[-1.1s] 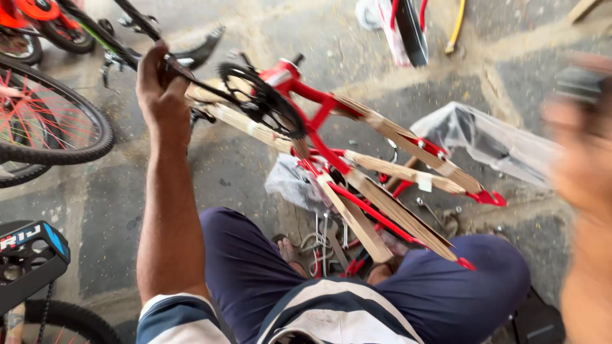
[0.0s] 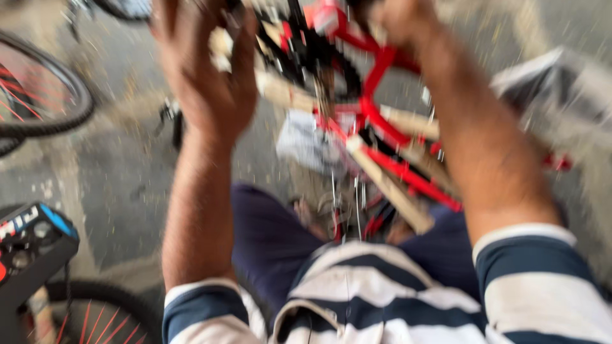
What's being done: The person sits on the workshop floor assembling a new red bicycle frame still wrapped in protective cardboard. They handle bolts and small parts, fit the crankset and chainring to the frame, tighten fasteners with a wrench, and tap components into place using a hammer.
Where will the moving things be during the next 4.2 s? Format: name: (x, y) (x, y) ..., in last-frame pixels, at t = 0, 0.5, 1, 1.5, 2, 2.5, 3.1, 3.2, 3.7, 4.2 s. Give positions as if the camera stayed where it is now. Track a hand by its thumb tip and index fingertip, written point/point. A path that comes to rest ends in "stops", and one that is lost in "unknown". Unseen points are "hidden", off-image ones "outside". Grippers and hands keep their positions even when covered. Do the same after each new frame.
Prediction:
red bicycle frame wrapped in cardboard: (375, 115) (375, 115) (375, 115) (375, 115) (410, 136) (411, 132) (403, 135) (402, 135) (394, 136) (403, 137)
small plastic bag of parts: hidden hidden (511, 265) (459, 243) (475, 273) (447, 266) stops
dirty brown rag: hidden hidden (484, 198) (484, 198) (484, 198) (484, 198) (482, 227) (474, 231) (477, 261) (517, 262)
left hand: (235, 25)/(219, 7) (169, 117)/(155, 117) (341, 183)/(338, 177) (385, 210)/(371, 195) (426, 192)/(419, 180) (423, 206)/(417, 194) (410, 212)/(410, 199) (409, 213)/(410, 200) (402, 207)/(402, 200) (412, 210)/(417, 205)

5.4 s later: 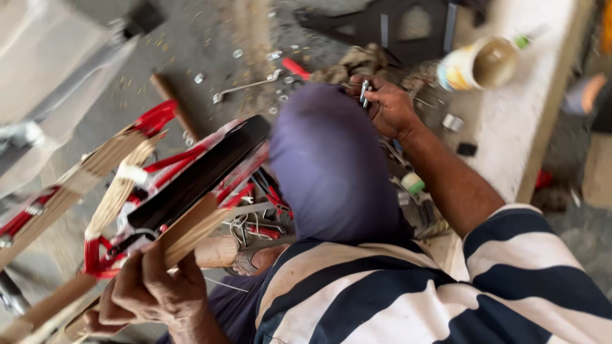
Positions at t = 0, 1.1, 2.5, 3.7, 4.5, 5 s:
red bicycle frame wrapped in cardboard: (100, 248) (127, 191) outside stops
silver cotter pin: (365, 93) (452, 130) (228, 276) (217, 262) (205, 248) (85, 322)
left hand: (190, 247)/(158, 246) (152, 238)/(128, 246) (229, 299)/(212, 299) (218, 280)/(206, 282) (199, 264)/(197, 261) outside
right hand: (368, 94)/(356, 81) (452, 125)/(455, 123) (237, 256)/(232, 254) (226, 246)/(225, 245) (213, 234)/(214, 237) (102, 310)/(81, 316)

